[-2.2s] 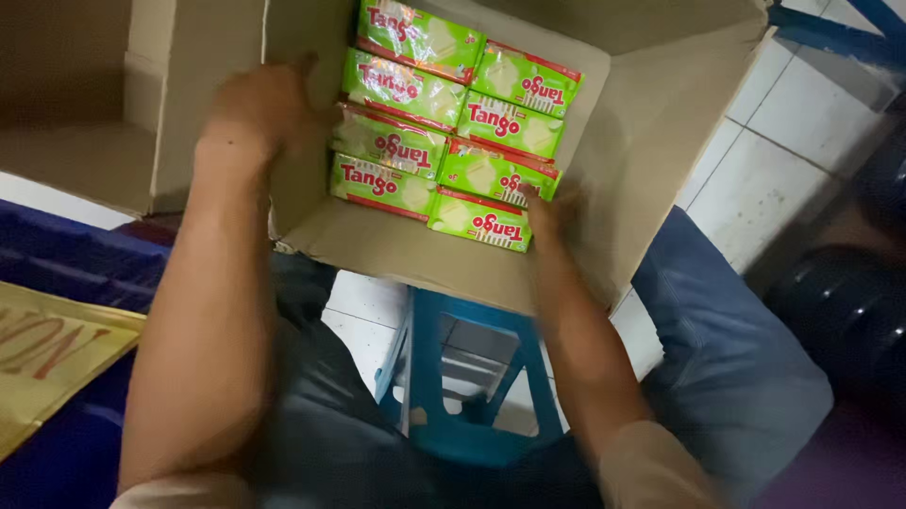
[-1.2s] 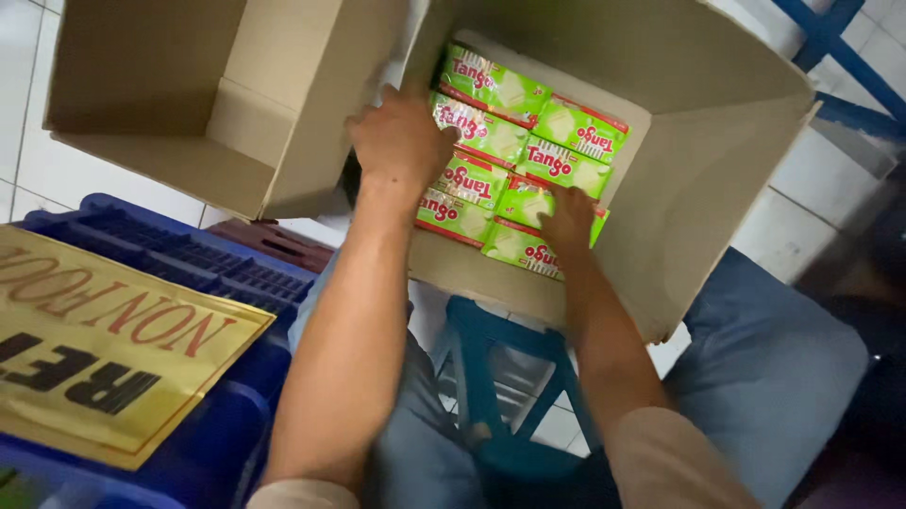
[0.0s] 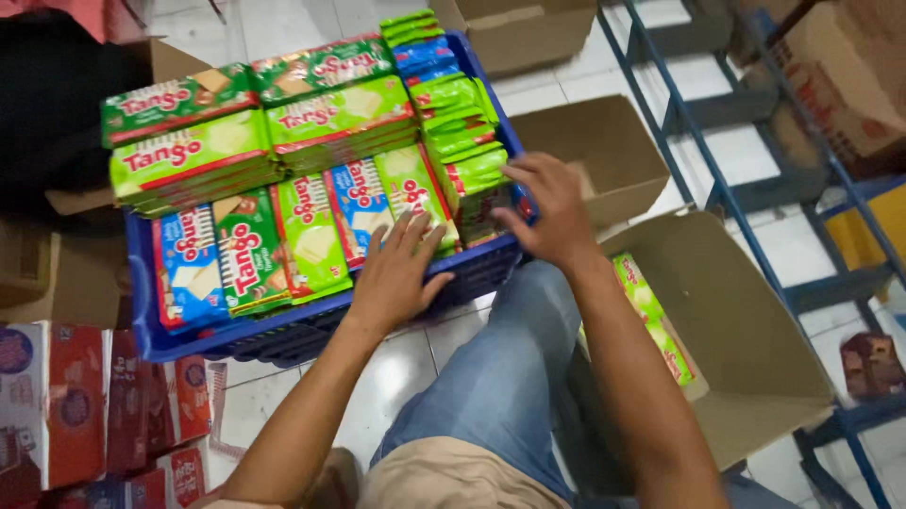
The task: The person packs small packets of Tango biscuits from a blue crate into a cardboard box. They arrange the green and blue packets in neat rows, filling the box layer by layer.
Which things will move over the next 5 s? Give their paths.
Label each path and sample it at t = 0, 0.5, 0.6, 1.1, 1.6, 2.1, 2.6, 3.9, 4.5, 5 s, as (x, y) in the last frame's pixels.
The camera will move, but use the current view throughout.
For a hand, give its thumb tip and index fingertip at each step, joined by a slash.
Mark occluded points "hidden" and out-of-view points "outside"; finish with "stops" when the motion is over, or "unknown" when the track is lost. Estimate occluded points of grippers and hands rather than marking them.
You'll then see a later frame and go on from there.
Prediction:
stack of green Tango packets: (478, 191) (455, 181) (453, 181) (484, 167) (760, 214) (809, 332) (691, 349) (676, 346) (665, 354) (660, 355)
left hand: (449, 277)/(443, 227) (443, 288)/(442, 247) (443, 290)/(442, 247) (452, 259)/(424, 204) (684, 264)/(665, 197) (745, 363)/(762, 309) (650, 280)/(645, 245) (657, 284)/(657, 254) (643, 272)/(639, 242) (651, 278)/(628, 260)
right hand: (491, 213)/(501, 169) (474, 235)/(461, 170) (467, 231)/(464, 175) (502, 191)/(487, 108) (779, 231)/outside (755, 325)/(831, 333) (655, 372)/(680, 344) (672, 367)/(668, 385) (656, 381)/(671, 410) (607, 405)/(627, 427)

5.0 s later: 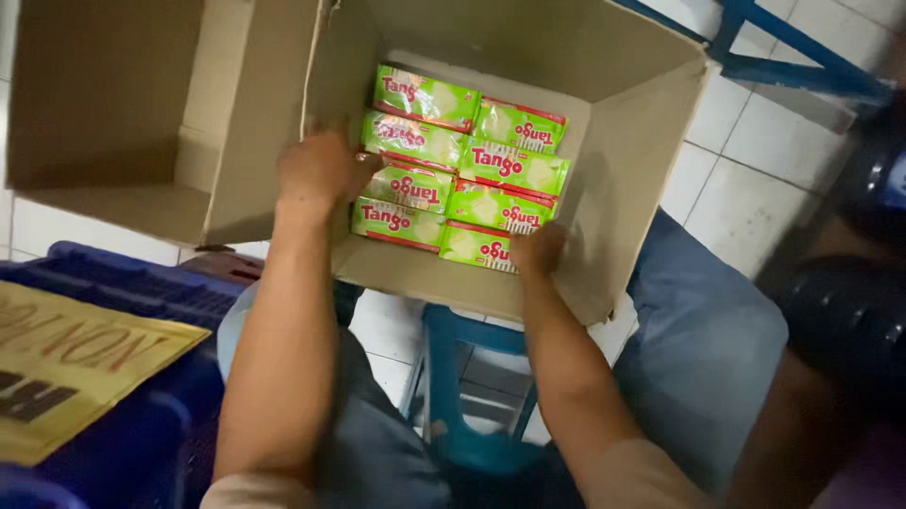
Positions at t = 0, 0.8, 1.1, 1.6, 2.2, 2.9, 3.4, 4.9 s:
stack of green Tango packets: outside outside outside outside outside outside (526, 114) (552, 154)
single blue Tango packet: outside outside outside outside outside (82, 382) stops
left hand: (386, 151)/(344, 148) outside outside outside outside (407, 504)/(120, 393) (433, 190)/(396, 146) (375, 225)/(381, 216)
right hand: (510, 238)/(543, 230) (445, 242)/(447, 234) (407, 243)/(419, 222) outside outside (393, 425)/(526, 325) (544, 166)/(554, 89) (447, 121)/(459, 89)

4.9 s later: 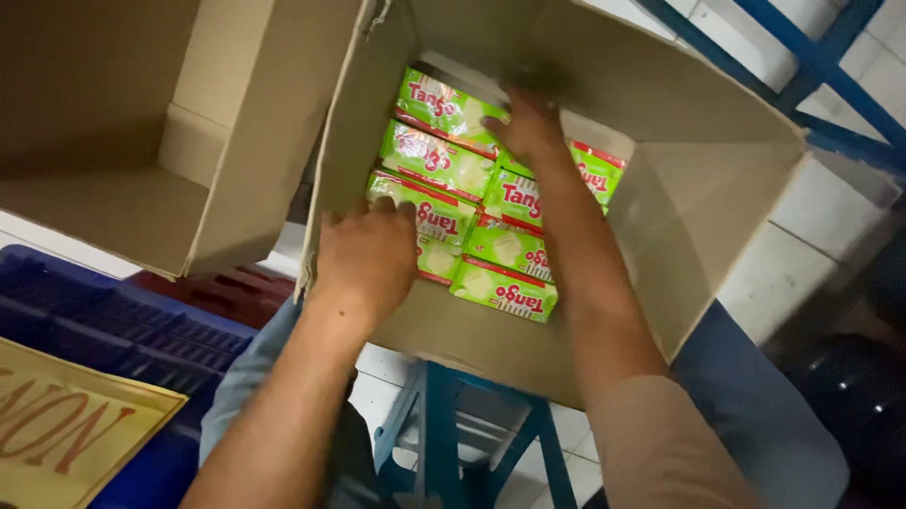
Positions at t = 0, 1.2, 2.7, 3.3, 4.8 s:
stack of green Tango packets: (592, 173) (547, 153) (573, 102) stops
left hand: (394, 239)/(401, 227) (410, 243)/(409, 233) outside outside unknown
right hand: (482, 118)/(501, 82) (530, 143)/(553, 128) (241, 467)/(212, 455) outside unknown

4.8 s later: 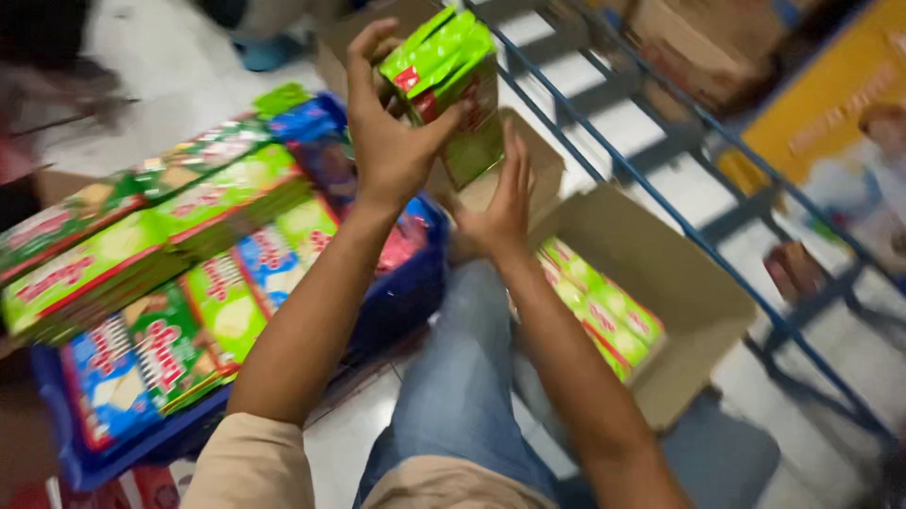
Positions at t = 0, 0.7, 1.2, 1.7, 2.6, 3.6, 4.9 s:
stack of green Tango packets: (450, 92) (659, 258) (556, 274) (500, 253) (568, 286) (565, 288) (686, 284)
left hand: (468, 104)/(398, 29) (643, 193)/(630, 180) (613, 188)/(602, 178) (582, 178)/(575, 159) (604, 216)/(604, 189) (606, 217)/(606, 190) (616, 228)/(617, 205)
right hand: (434, 192)/(508, 124) (645, 280)/(687, 260) (552, 295)/(577, 270) (484, 260)/(512, 236) (565, 296)/(585, 276) (568, 306)/(584, 273) (680, 287)/(694, 264)

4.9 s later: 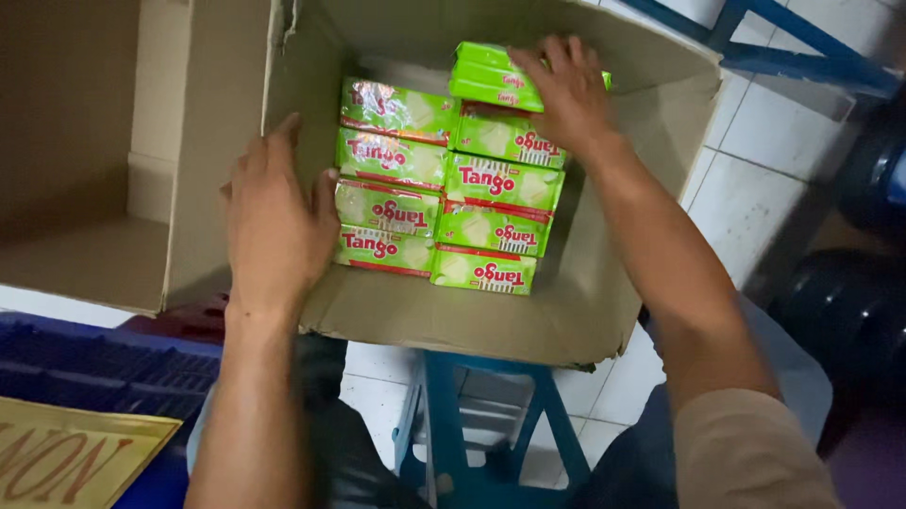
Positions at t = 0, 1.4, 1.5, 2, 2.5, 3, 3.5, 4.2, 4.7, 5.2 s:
stack of green Tango packets: (517, 79) (523, 92) (525, 93) (514, 105) (503, 111) (369, 81) (509, 72) (533, 50) stops
left hand: (329, 177)/(297, 119) (360, 194)/(336, 137) (360, 197)/(337, 138) (449, 241)/(435, 194) (486, 196)/(490, 153) (399, 184)/(385, 135) (448, 250)/(448, 223) outside outside outside
right hand: (508, 106)/(511, 52) (517, 113)/(518, 91) (514, 116)/(516, 94) (548, 111)/(570, 106) (531, 107)/(555, 111) (391, 72)/(414, 57) (541, 88)/(564, 83) outside outside outside

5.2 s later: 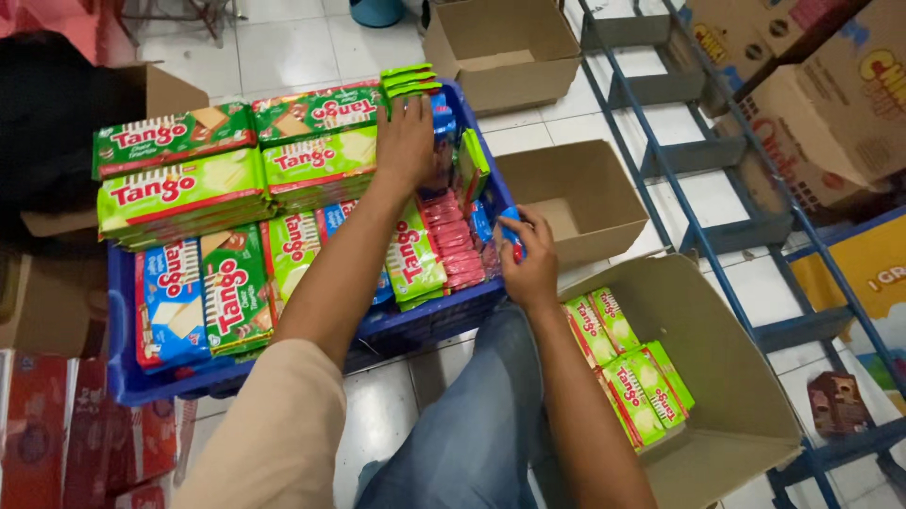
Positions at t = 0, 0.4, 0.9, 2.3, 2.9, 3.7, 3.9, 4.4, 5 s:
stack of blue Tango packets: (440, 124) (451, 148) (571, 89) (655, 293) (649, 306) stops
left hand: (442, 149)/(425, 95) (447, 170)/(449, 120) (570, 81)/outside (603, 300)/(612, 274) (601, 310)/(615, 283) (618, 292)/(627, 293) (617, 292)/(625, 295) (618, 294)/(626, 297) (617, 301)/(624, 300)
right hand: (511, 243)/(501, 220) (508, 238)/(502, 224) (545, 240)/(567, 206) (652, 312)/(676, 297) (640, 313)/(648, 287) (635, 309)/(641, 289) stops

